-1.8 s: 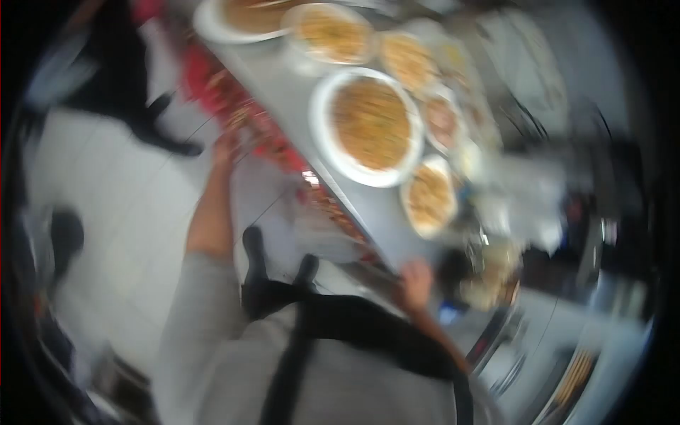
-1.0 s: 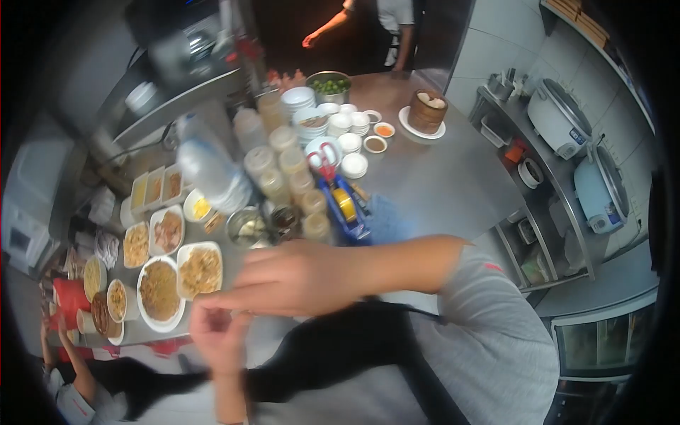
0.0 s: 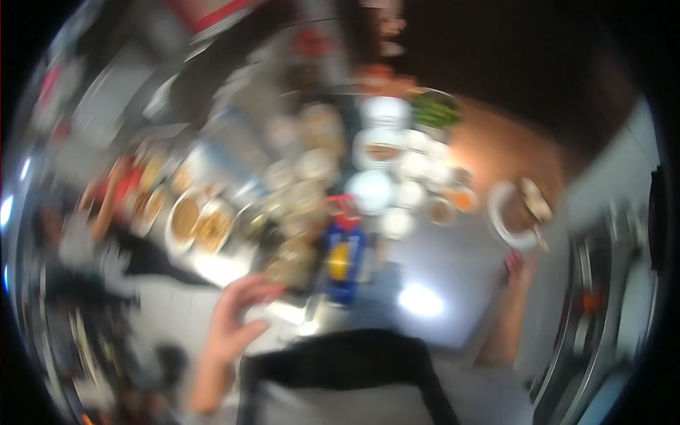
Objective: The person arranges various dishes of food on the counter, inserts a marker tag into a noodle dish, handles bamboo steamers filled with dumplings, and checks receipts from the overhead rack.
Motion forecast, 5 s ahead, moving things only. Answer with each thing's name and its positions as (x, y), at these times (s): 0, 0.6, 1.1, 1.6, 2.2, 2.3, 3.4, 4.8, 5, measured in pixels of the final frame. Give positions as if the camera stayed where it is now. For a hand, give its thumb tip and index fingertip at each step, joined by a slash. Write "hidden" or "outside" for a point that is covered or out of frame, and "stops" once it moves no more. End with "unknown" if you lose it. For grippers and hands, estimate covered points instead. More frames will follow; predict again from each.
white paper order receipt: hidden hidden (18, 173) (48, 85) (90, 241) (146, 256) (93, 218) (61, 85) (61, 85)
left hand: (271, 326)/(259, 277) (218, 340)/(209, 298) (144, 321)/(139, 298) (114, 305)/(113, 294) (146, 281)/(147, 272) (165, 281)/(166, 276) (177, 287)/(174, 278) (165, 300)/(161, 293) (163, 297)/(160, 290)
right hand: (535, 247)/(535, 244) (563, 194)/(561, 193) (35, 164)/(29, 170) (70, 58)/(73, 47) (127, 233)/(122, 222) (181, 262)/(177, 252) (137, 213)/(125, 209) (64, 88)/(65, 75) (65, 81)/(63, 70)

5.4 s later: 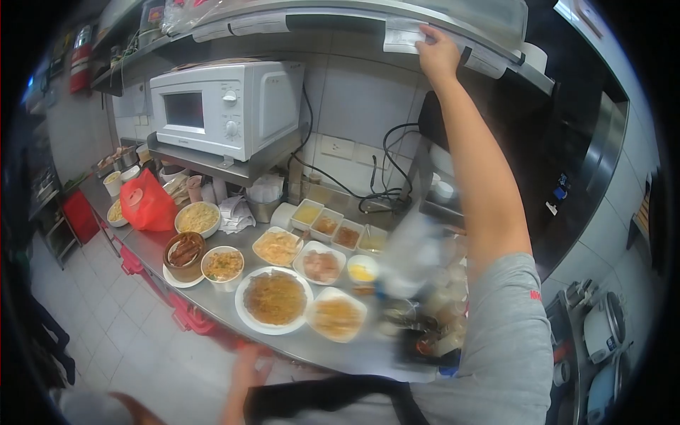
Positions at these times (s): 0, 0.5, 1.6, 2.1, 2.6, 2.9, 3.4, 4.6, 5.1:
white paper order receipt: (404, 37) (396, 32) hidden (343, 12) hidden hidden hidden hidden hidden
round white bowl of fried rice: (117, 212) (117, 212) (117, 212) (103, 214) (96, 243) (231, 310) (414, 387) (477, 410) (493, 352)
square white plate of golden fried strips: (277, 246) (277, 246) (277, 246) (277, 246) (277, 246) (277, 246) (277, 246) (267, 221) (348, 308)
left hand: (272, 362)/(266, 349) (279, 363)/(273, 349) (111, 219)/(113, 225) (99, 211)/(103, 213) (79, 246)/(85, 249) (183, 321)/(195, 303) (400, 365)/(416, 336) (247, 216)/(256, 213) (326, 303)/(329, 292)
right hand: (419, 43)/(422, 28) (391, 61)/(406, 29) (217, 230)/(240, 203) (208, 234)/(223, 208) (191, 279)/(188, 251) (291, 296)/(292, 286) (466, 396)/(443, 384) outside/(493, 424) (507, 369)/(507, 365)

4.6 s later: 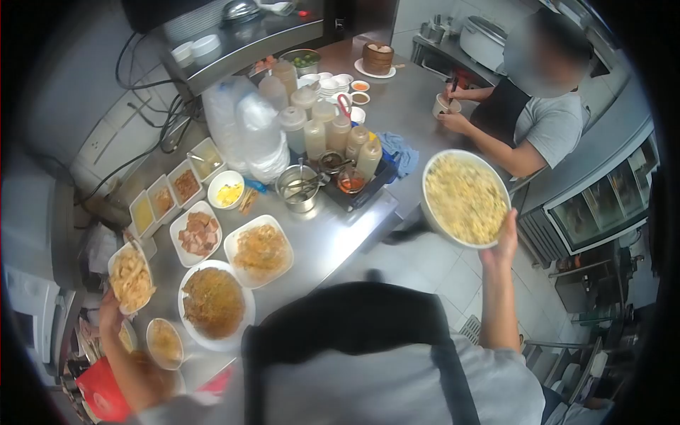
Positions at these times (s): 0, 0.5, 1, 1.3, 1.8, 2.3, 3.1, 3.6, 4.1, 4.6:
round white bowl of fried rice: (465, 199) (411, 126) (401, 104) stops
square white plate of golden fried strips: (131, 277) (248, 265) (384, 129) (388, 107) (389, 108) (385, 110) (415, 72) (409, 77) (415, 78) (415, 78)
square white plate of sliced pork: (197, 234) (197, 234) (197, 234) (197, 234) (197, 234) (197, 234) (197, 234) (197, 234) (197, 237) (159, 261)
left hand: (121, 297)/(121, 282) (233, 286)/(223, 268) (368, 138)/(358, 131) (375, 116)/(374, 114) (379, 116)/(376, 113) (375, 121)/(369, 116) (356, 174)/(322, 158) (178, 260)/(180, 259) (175, 257)/(177, 257) (131, 279)/(130, 274)
right hand: (513, 209)/(493, 197) (439, 130)/(435, 127) (420, 112)/(417, 114) (440, 115)/(431, 103) (439, 84)/(436, 81) (436, 79)/(427, 72) (422, 81)/(421, 75) (438, 48)/(434, 48) (435, 90)/(435, 89) (351, 200)/(333, 200)

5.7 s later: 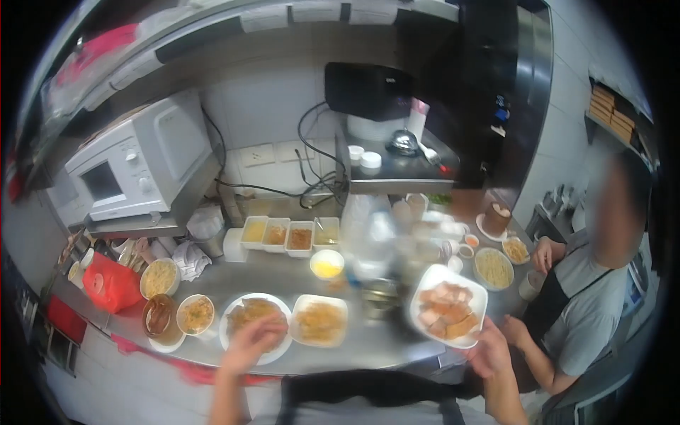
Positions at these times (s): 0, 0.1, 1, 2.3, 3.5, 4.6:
white paper order receipt: (373, 13) hidden hidden (311, 103) (269, 272) (267, 272)
square white plate of sliced pork: (448, 307) (466, 306) (515, 306) hidden (524, 276) (524, 276)
left hand: (275, 337)/(277, 314) (277, 337)/(279, 313) (352, 337)/(344, 311) (211, 361)/(208, 331) (256, 281)/(261, 275) (253, 282)/(252, 274)
right hand: (476, 334)/(469, 306) (485, 333)/(483, 310) (516, 317)/(520, 314) (321, 85)/(320, 64) (277, 277)/(273, 266) (275, 279)/(273, 266)

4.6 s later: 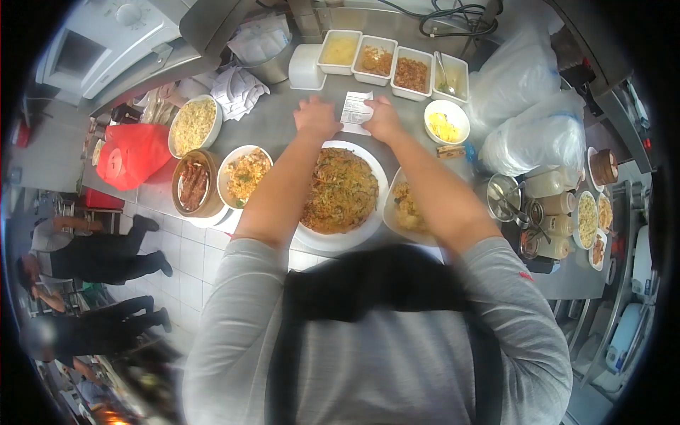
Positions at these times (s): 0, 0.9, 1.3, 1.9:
white paper order receipt: (356, 112) (345, 103) hidden hidden
left hand: (333, 126)/(334, 114) (337, 126)/(326, 107) (302, 238)/(298, 232) (322, 254)/(319, 250)
right hand: (367, 124)/(366, 104) (356, 100)/(354, 93) unknown

